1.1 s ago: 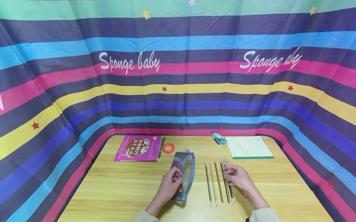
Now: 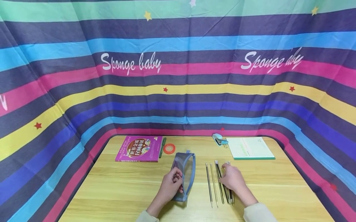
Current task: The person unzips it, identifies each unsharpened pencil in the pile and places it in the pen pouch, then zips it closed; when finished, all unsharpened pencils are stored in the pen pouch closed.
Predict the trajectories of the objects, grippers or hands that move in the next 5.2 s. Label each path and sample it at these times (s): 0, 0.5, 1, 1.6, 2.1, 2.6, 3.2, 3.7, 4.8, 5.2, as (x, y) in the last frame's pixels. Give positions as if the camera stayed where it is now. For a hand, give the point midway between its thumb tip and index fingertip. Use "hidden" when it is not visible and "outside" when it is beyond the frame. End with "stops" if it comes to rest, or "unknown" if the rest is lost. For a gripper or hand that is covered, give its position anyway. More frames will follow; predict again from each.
black and yellow striped unsharpened pencil: (223, 182) (220, 177) (199, 171) (187, 175) (185, 176) hidden hidden hidden hidden hidden
right hand: (223, 176) (219, 173) (201, 170) (188, 176) (187, 176) (186, 176) (194, 175) (215, 173) (215, 177) (215, 179)

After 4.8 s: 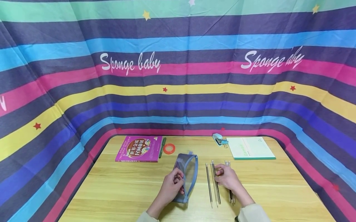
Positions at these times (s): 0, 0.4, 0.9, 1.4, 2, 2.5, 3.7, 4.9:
black and yellow striped unsharpened pencil: (216, 182) (216, 182) (218, 182) (213, 175) (198, 175) (197, 173) hidden hidden
right hand: (215, 177) (215, 179) (215, 178) (214, 171) (202, 172) (200, 169) (191, 176) (198, 174)

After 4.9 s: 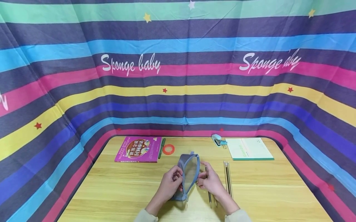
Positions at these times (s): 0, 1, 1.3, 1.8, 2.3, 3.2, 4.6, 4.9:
gray mesh pen pouch with blue zipper: (187, 176) (187, 180) (186, 179) (184, 175) (185, 170) (185, 169) (183, 171) (182, 171)
left hand: (182, 180) (186, 188) (182, 192) (172, 193) (170, 187) (171, 185) (168, 189) (165, 190)
right hand: (198, 174) (192, 181) (192, 180) (193, 177) (188, 173) (174, 183) (189, 178) (191, 178)

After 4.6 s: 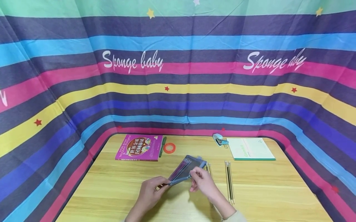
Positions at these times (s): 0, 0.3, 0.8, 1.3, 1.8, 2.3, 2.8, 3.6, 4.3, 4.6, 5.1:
gray mesh pen pouch with blue zipper: (185, 171) (184, 171) (183, 171) (182, 172) (179, 173) (178, 173) (178, 173) (176, 174) (174, 177) (172, 180) (173, 181)
left hand: (170, 189) (167, 189) (165, 189) (161, 188) (151, 186) (151, 187) (151, 185) (152, 183) (149, 182) (149, 186) (148, 186)
right hand: (190, 178) (192, 178) (194, 177) (195, 176) (204, 173) (204, 173) (204, 174) (203, 175) (197, 182) (196, 191) (196, 193)

